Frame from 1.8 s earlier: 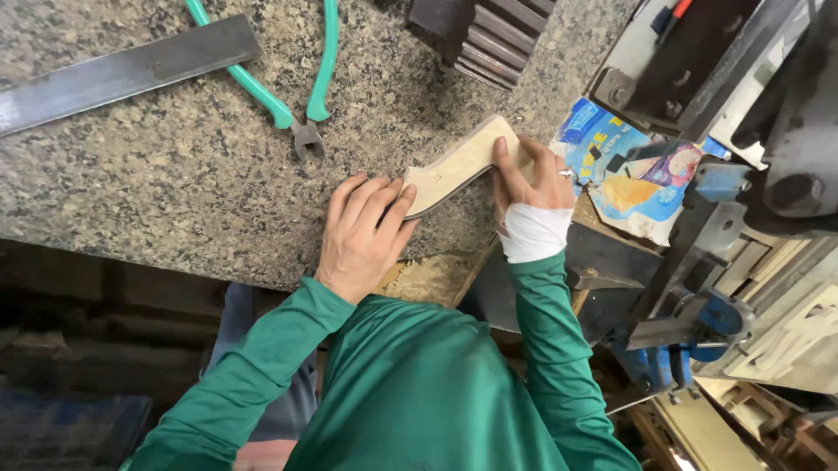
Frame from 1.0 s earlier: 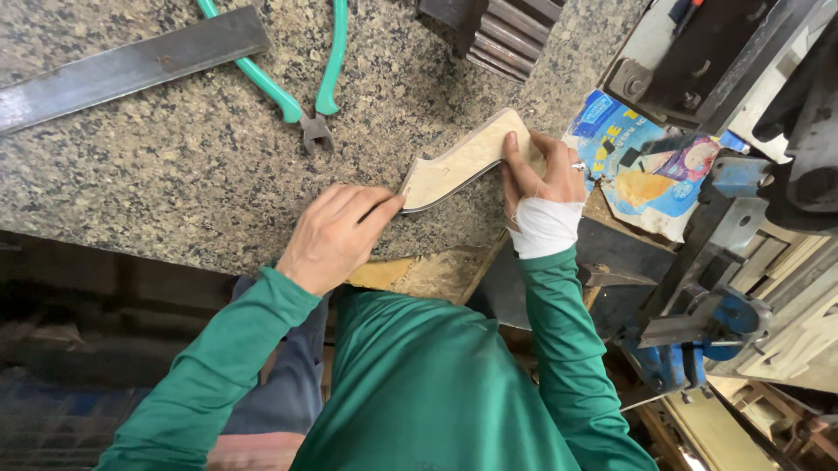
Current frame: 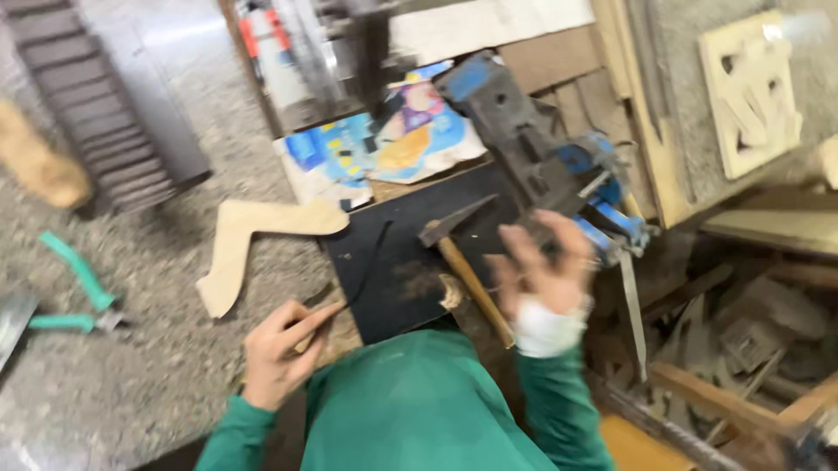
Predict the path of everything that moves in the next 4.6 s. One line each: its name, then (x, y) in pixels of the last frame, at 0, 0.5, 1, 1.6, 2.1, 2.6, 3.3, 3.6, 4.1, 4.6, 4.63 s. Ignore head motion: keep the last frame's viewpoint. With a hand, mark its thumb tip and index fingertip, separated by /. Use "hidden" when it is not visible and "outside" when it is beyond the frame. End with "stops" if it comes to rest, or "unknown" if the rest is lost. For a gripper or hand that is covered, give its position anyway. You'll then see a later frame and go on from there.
zigzag plywood template: (237, 225) (237, 225) (237, 225) (237, 225) (237, 225) (237, 225) (237, 225) (237, 225) (231, 199) stops
bent steel strip: (380, 238) (601, 89) (585, 93) (582, 94) (581, 79) (586, 73) (445, 156) (270, 238) (240, 218) stops
long metal bender lever: (634, 314) (593, 319) (598, 327) (581, 324) (576, 318) (575, 313) (608, 285) (638, 250) stops
left hand: (327, 322)/(339, 296) (531, 169)/(544, 152) (529, 146)/(543, 134) (530, 144)/(542, 132) (536, 141)/(542, 132) (539, 141)/(543, 135) (371, 257)/(369, 245) (221, 339)/(224, 329) (216, 296)/(190, 277) (219, 279)/(191, 259) (219, 279)/(190, 257)
right hand: (500, 263)/(511, 238) (600, 358)/(609, 363) (624, 369)/(629, 370) (618, 366)/(619, 360) (623, 369)/(627, 369) (616, 371)/(620, 366) (614, 296)/(624, 283) (471, 270)/(470, 252) (280, 204)/(240, 182) (268, 196)/(231, 183) (268, 196)/(230, 183)

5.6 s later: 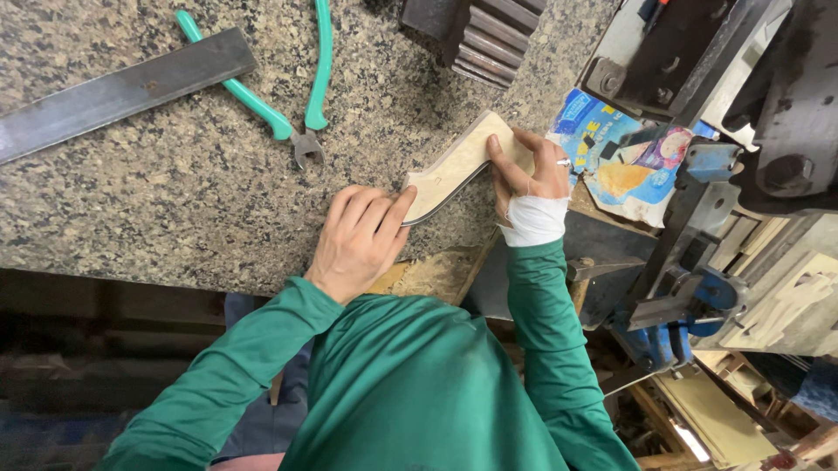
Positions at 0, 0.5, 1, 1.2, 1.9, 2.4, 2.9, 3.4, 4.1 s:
bent steel strip: (471, 177) (470, 177) (469, 175) (469, 177) (473, 180) (473, 179) (471, 178) (471, 180) (582, 280)
left hand: (405, 229)/(412, 188) (416, 224)/(417, 192) (378, 235)/(391, 215) (373, 243)/(390, 224) (381, 242)/(396, 227) (379, 241)/(399, 226) (382, 241)/(397, 225) (383, 241)/(396, 226) (476, 330)/(492, 318)
right hand: (497, 168)/(487, 138) (496, 170)/(486, 138) (496, 167)/(487, 138) (495, 168)/(487, 139) (497, 170)/(489, 141) (495, 170)/(488, 141) (494, 170)/(487, 142) (491, 170)/(487, 142) (660, 418)/(697, 419)

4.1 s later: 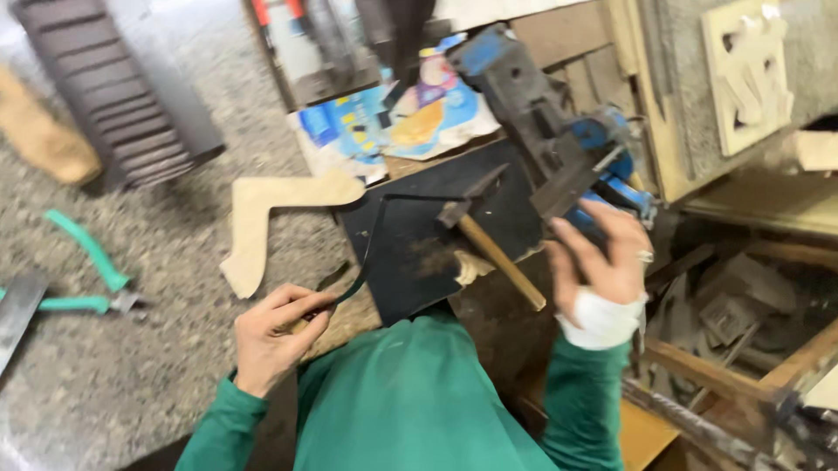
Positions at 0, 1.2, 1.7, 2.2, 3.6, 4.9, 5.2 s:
zigzag plywood template: (254, 201) (254, 201) (254, 201) (254, 201) (272, 187) (356, 218) (366, 214)
bent steel strip: (380, 209) (592, 38) (634, 43) (701, 50) (258, 357) (373, 293) (379, 307)
long metal bender lever: hidden (599, 282) (608, 274) (646, 263) stops
left hand: (327, 310)/(330, 293) (545, 109)/(550, 98) (545, 109)/(552, 98) (619, 116)/(632, 106) (158, 336)/(140, 304) (280, 295)/(255, 263) (287, 295)/(251, 262)
right hand: (551, 252)/(561, 229) (616, 328)/(623, 327) (620, 331)/(626, 325) (628, 287)/(640, 270) (282, 286)/(251, 269) (380, 247)/(365, 204) (374, 269)/(371, 191)

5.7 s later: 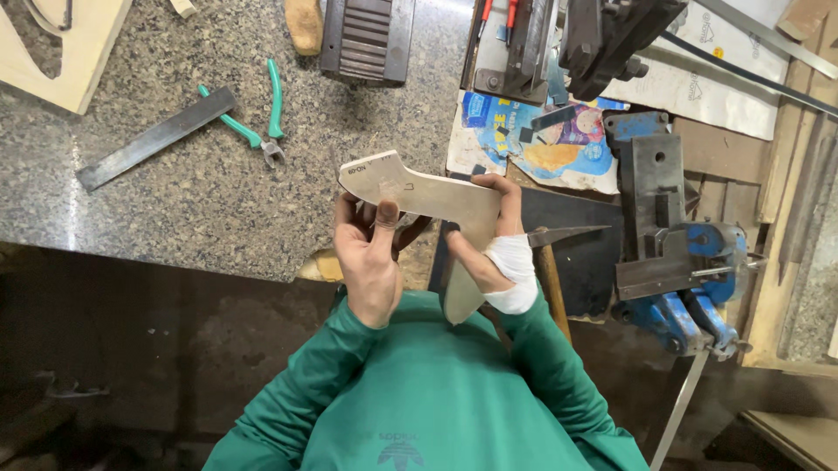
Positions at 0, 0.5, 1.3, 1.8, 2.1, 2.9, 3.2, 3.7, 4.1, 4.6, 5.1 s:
zigzag plywood template: (458, 204) (476, 214) (503, 250) (496, 242) (490, 242) (472, 214) (477, 213) (460, 224) stops
bent steel strip: (441, 255) (446, 299) (464, 307) (460, 305) (457, 306) (450, 258) (356, 196) (329, 201) (501, 149) (476, 199) (422, 169)
grooved metal block: (367, 31) (367, 31) (367, 31) (367, 31) (367, 31) (367, 31) (367, 31) (367, 31) (367, 31) (362, 21) (338, 106)
left hand: (385, 204)/(374, 178) (408, 218)/(402, 183) (428, 260)/(410, 194) (428, 248)/(407, 186) (425, 253)/(402, 191) (420, 220)/(411, 189) (354, 188)/(359, 147) (423, 248)/(424, 238) (366, 77)/(326, 25) (393, 61)/outside (311, 185)/(305, 161)
right hand: (453, 234)/(480, 178) (464, 239)/(502, 190) (487, 272)/(538, 225) (488, 265)/(528, 219) (484, 267)/(523, 220) (486, 238)/(505, 201) (480, 222)/(505, 191) (436, 249)/(439, 234) (486, 227)/(468, 234) (433, 254)/(417, 253) (402, 243)/(388, 248)

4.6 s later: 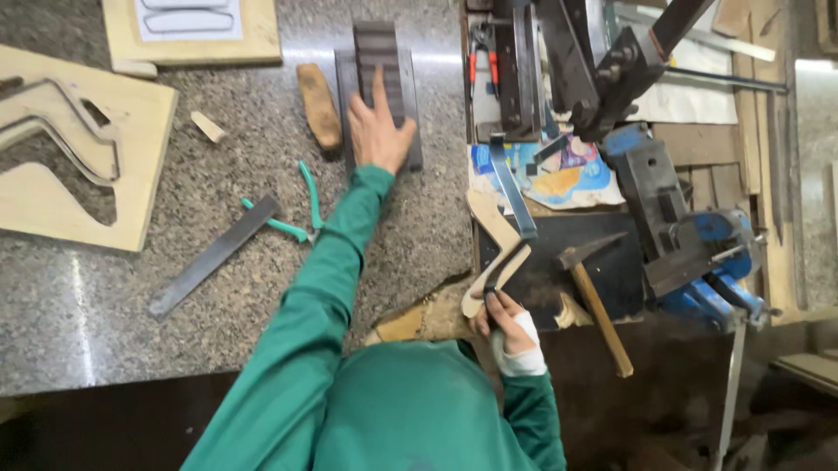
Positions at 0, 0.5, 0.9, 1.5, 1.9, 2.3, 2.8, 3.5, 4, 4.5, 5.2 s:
bent steel strip: (526, 235) (471, 219) (471, 205) (447, 197) (439, 194) (427, 180) (418, 192) (415, 197) (412, 180) (412, 180) (416, 201)
flat steel bar: (213, 256) (213, 256) (213, 256) (222, 300) (255, 287) (330, 292) (367, 256) (371, 250) (370, 247) (373, 242) (347, 215)
grooved metal block: (380, 92) (392, 180) stops
left hand: (408, 118)/(374, 61) (369, 253)/(357, 232) (254, 282)/(229, 257) (229, 290)/(218, 284) (265, 287)/(258, 279) (321, 302)/(333, 280) (348, 285)/(359, 265) (344, 279)/(360, 261) (346, 276)/(361, 259) (345, 276)/(360, 258) (316, 268)/(332, 244)
right hand: (492, 291)/(474, 292) (463, 287)/(449, 294) (440, 280)/(435, 292) (432, 267)/(426, 283) (422, 261)/(419, 280) (422, 256)/(417, 277) (418, 261)/(412, 282) (422, 267)/(412, 286) (438, 270)/(429, 286) (517, 291)/(507, 291) (419, 258)/(407, 277)

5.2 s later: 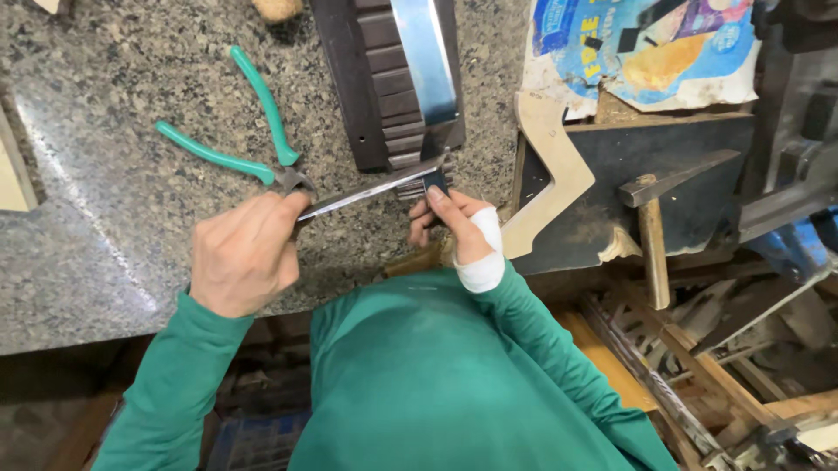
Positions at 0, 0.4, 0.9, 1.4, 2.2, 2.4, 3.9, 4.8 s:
bent steel strip: (440, 115) (438, 111) (442, 118) (450, 124) (432, 107) (433, 113) (444, 97) (444, 97)
flat steel bar: (314, 212) (356, 205) (368, 200) (368, 200) (368, 204) (366, 206) (369, 197) (374, 194)
wooden-handled hammer: (652, 238) (652, 238) (652, 238) (652, 238) (652, 238) (652, 238) (627, 307) (526, 241)
left hand: (282, 227)/(301, 198) (320, 219)/(341, 196) (341, 217)/(363, 189) (336, 224)/(364, 196) (337, 231)/(358, 208) (337, 230)/(357, 211) (343, 233)/(360, 201) (349, 214)/(375, 191)
right hand: (436, 194)/(417, 215) (437, 190)/(417, 208) (442, 199)/(419, 217) (442, 203)/(419, 218) (434, 211)/(420, 219) (432, 214)/(423, 220) (595, 381)/(670, 375) (530, 321)/(544, 281)

